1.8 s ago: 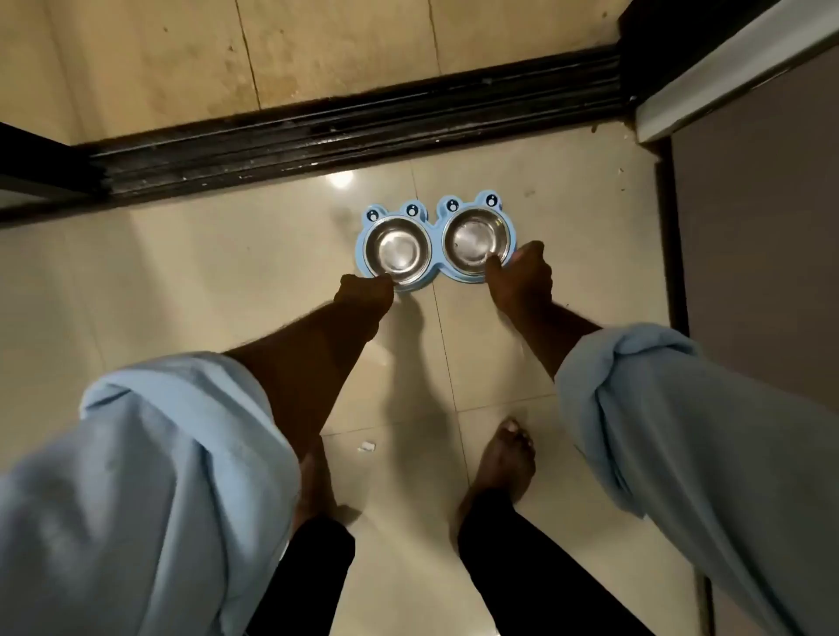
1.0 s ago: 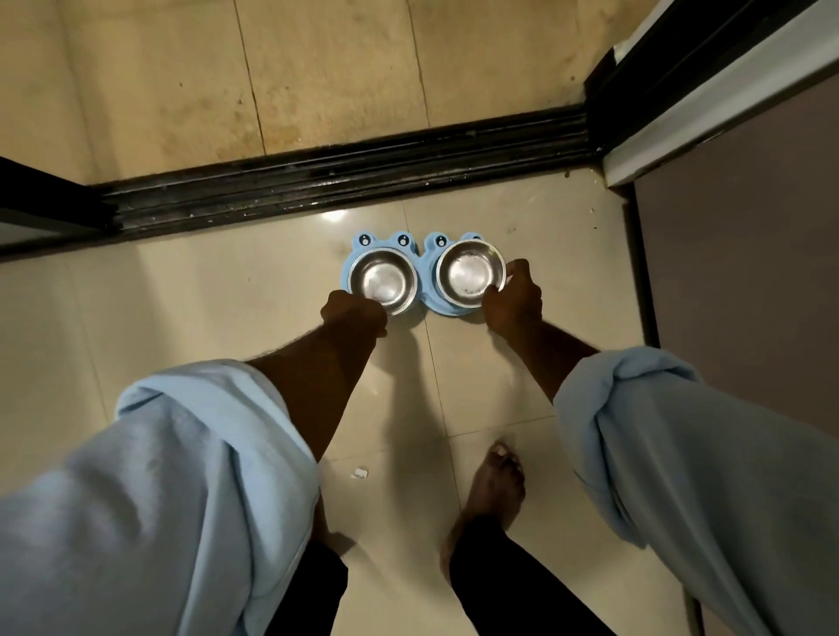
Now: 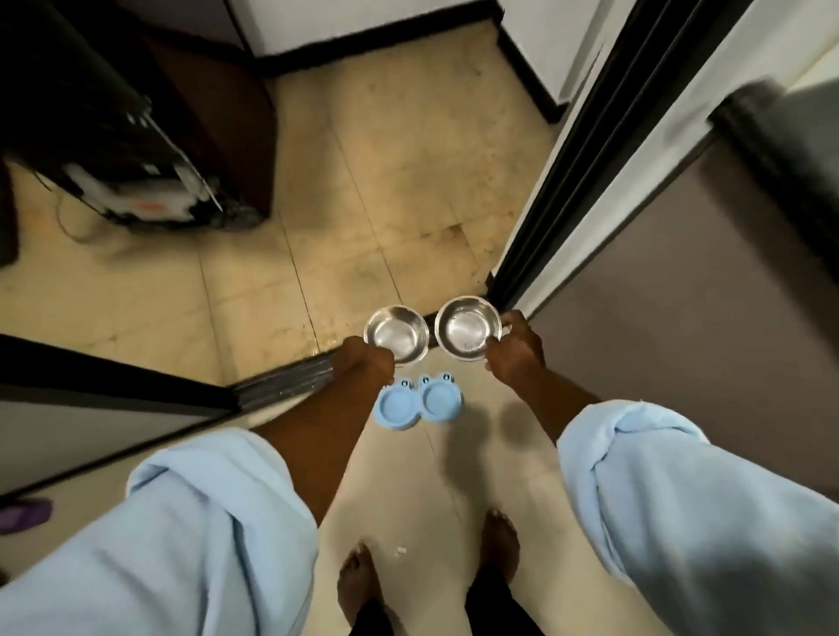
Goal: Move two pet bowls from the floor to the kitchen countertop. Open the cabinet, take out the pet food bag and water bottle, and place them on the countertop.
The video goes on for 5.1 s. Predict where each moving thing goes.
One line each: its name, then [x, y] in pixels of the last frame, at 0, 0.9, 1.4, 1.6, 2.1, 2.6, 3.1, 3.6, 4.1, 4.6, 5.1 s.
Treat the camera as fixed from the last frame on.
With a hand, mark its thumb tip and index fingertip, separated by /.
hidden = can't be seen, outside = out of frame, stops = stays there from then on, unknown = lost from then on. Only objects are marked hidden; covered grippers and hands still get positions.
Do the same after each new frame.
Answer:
steel pet bowl: [396, 336] outside outside outside outside outside outside hidden hidden hidden hidden
steel pet bowl: [468, 328] outside outside outside outside outside outside stops
left hand: [390, 362]/[373, 361] [788, 189]/[730, 196] outside outside outside outside outside unknown
right hand: [492, 342]/[496, 327] outside outside outside outside outside outside unknown

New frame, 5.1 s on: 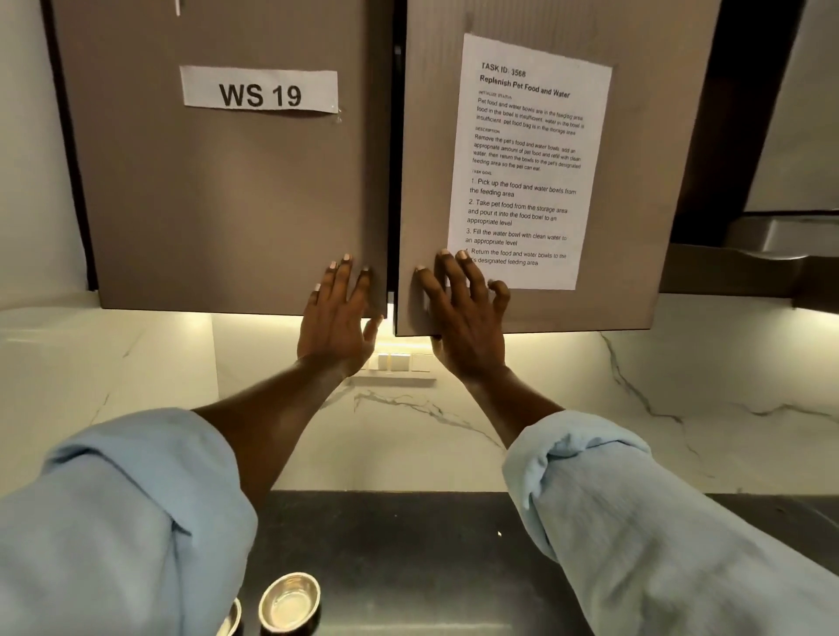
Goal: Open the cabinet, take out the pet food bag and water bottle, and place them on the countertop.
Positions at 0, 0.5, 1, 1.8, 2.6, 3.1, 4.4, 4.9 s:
brown cabinet door with instruction sheet: [544, 164] [626, 134] outside outside [729, 164] stops
red and black pet food bag: hidden [453, 223] [453, 223] [453, 223] [453, 223] [457, 223] [472, 219] [476, 232]
left hand: [380, 312]/[363, 266] [429, 368]/[409, 303] [520, 374]/[491, 293] [570, 385]/[540, 308] [453, 286]/[434, 263] [447, 239]/[426, 244] [431, 223]/[437, 239] [421, 238]/[433, 247]
right hand: [439, 329]/[431, 266] [512, 370]/[577, 306] [836, 432]/[796, 416] outside/[798, 435] [506, 273]/[507, 277] [461, 271]/[489, 246] [522, 216]/[502, 229] [529, 233]/[495, 238]

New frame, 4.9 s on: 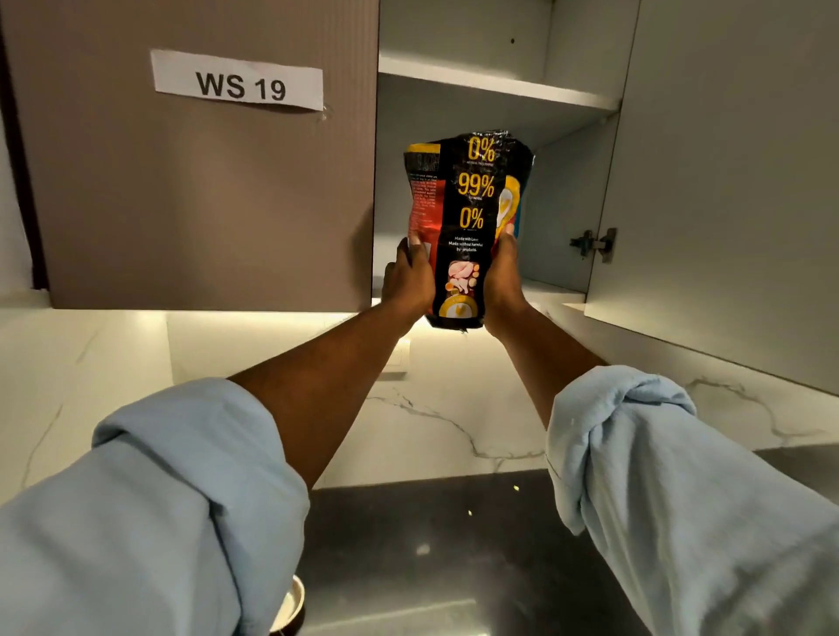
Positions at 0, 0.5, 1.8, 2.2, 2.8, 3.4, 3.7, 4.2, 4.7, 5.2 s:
red and black pet food bag: [465, 229] [442, 333] [364, 509] [366, 507] [363, 490] stops
left hand: [409, 234]/[416, 243] [387, 337]/[407, 348] [333, 514]/[340, 516] [329, 501]/[343, 509] [361, 428]/[346, 437] [438, 308]/[435, 310] [452, 265]/[448, 260] [459, 265]/[450, 267] [462, 271]/[449, 285] [463, 272]/[451, 291]
right hand: [507, 231]/[473, 235] [475, 337]/[445, 336] [389, 492]/[376, 499] [400, 491]/[390, 499] [430, 423]/[425, 428] [453, 315]/[457, 307] [493, 270]/[501, 259] [487, 249]/[519, 229] [479, 242]/[514, 233] [493, 248]/[519, 236]

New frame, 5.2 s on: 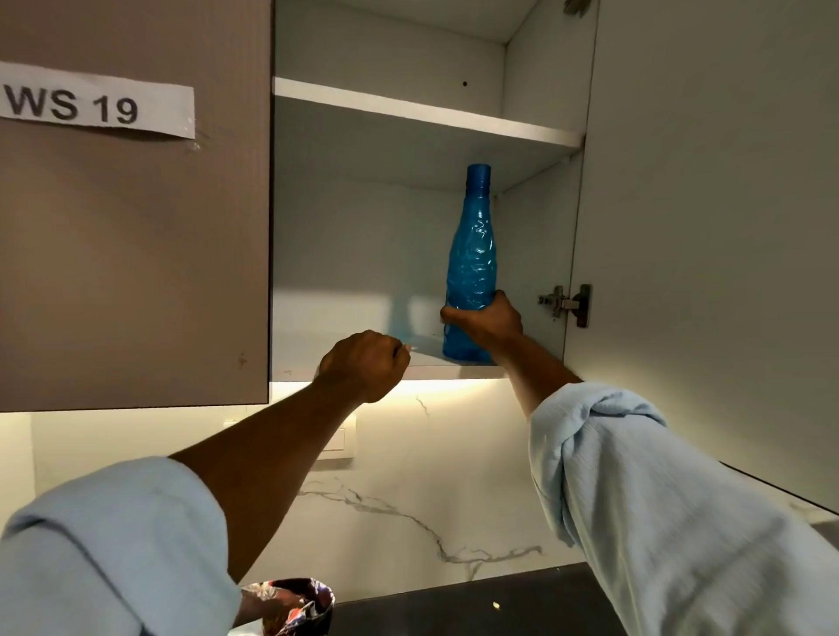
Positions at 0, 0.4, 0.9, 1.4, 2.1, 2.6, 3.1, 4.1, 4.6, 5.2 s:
brown cabinet door with instruction sheet: [714, 223] [714, 223] [714, 223] [714, 223] [714, 223] [714, 223] [714, 223] [796, 265] [771, 265] [536, 260]
blue water bottle: [471, 266] [481, 263] [450, 367] [414, 593] outside outside outside stops
left hand: [403, 342]/[388, 366] [402, 388]/[383, 361] [357, 530]/[343, 472] outside outside outside outside [453, 588]/[425, 514] [466, 550]/[436, 486] [444, 546]/[405, 504]
right hand: [442, 310]/[477, 294] [445, 316]/[488, 296] [408, 432]/[457, 408] outside/[422, 617] outside outside outside [702, 458]/[620, 439] [671, 453]/[650, 440] [588, 430]/[549, 422]

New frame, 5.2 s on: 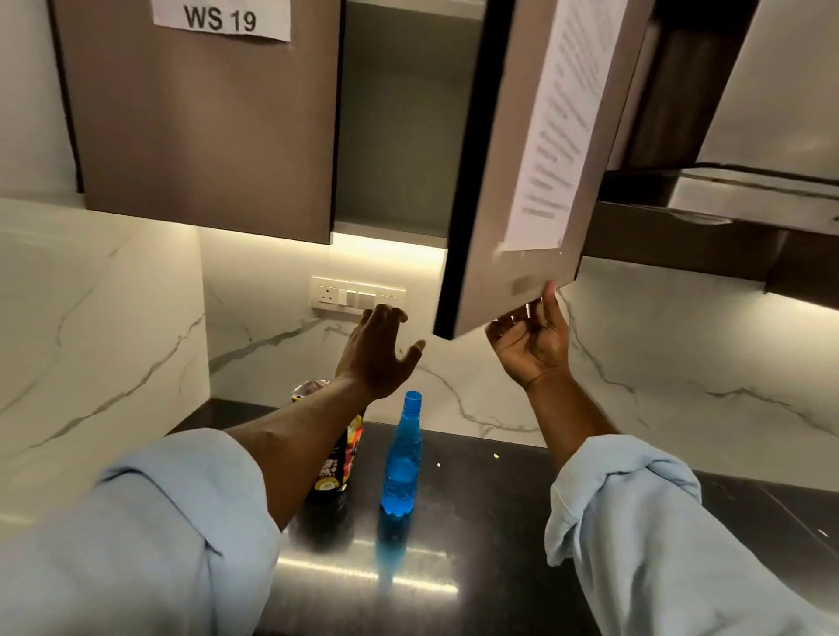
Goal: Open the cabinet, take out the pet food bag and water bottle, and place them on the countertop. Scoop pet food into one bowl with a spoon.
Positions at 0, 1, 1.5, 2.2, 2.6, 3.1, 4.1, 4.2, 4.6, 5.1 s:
brown cabinet door with instruction sheet: [544, 151] [472, 152] [470, 161] [392, 235] stops
red plastic scoop: hidden hidden hidden hidden hidden hidden [322, 423] [321, 423] [322, 412] [327, 392]
left hand: [421, 342]/[403, 316] [370, 242]/[370, 258] [372, 238]/[372, 276] [303, 351]/[291, 358] [296, 382]/[275, 396] [310, 399]/[292, 400] [287, 420]/[283, 440] [286, 420]/[281, 441] [285, 418]/[281, 435] [285, 409]/[278, 426]
right hand: [540, 285]/[517, 279] [479, 262]/[464, 282] [473, 261]/[461, 286] [346, 342]/[349, 348] [338, 390]/[340, 387] [330, 406]/[351, 395] [312, 417]/[325, 415] [309, 421]/[322, 421] [316, 387]/[329, 393] [330, 364]/[338, 386]

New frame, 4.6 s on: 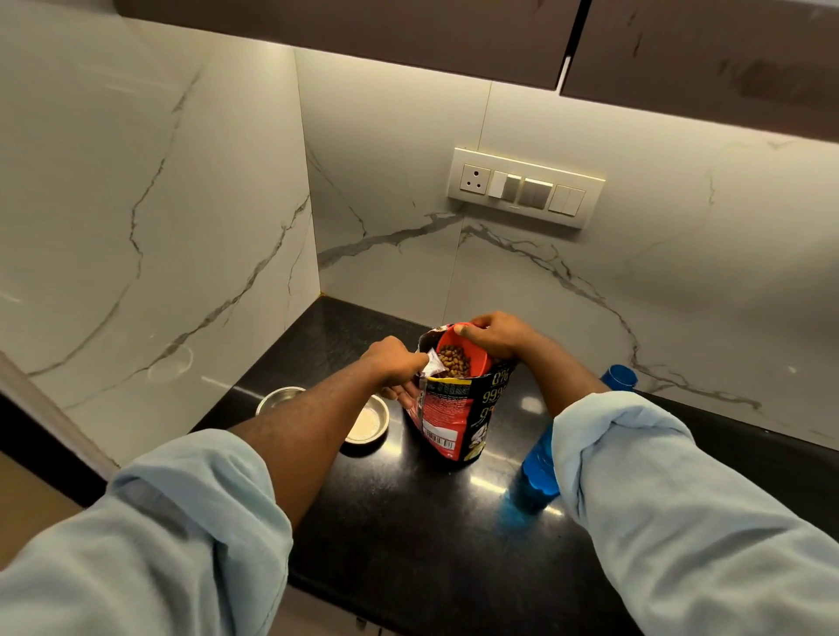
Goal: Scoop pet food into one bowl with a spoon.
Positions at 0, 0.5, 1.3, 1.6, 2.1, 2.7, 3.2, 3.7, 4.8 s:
red plastic scoop: [460, 355] [472, 334] [332, 327] [309, 364] [298, 387] [287, 396] [282, 397] [279, 398] [288, 381]
left hand: [417, 365]/[411, 385] [418, 354]/[408, 373] [278, 359]/[265, 372] [251, 403]/[242, 416] [260, 431]/[260, 429] [256, 433]/[257, 437] [255, 442]/[254, 443] [254, 444]/[252, 446] [241, 437]/[230, 435]
right hand: [456, 324]/[468, 328] [480, 295]/[487, 326] [348, 288]/[348, 316] [318, 325]/[326, 340] [295, 356]/[309, 359] [276, 382]/[296, 363] [268, 402]/[286, 369] [265, 398]/[287, 367] [274, 380]/[302, 349]

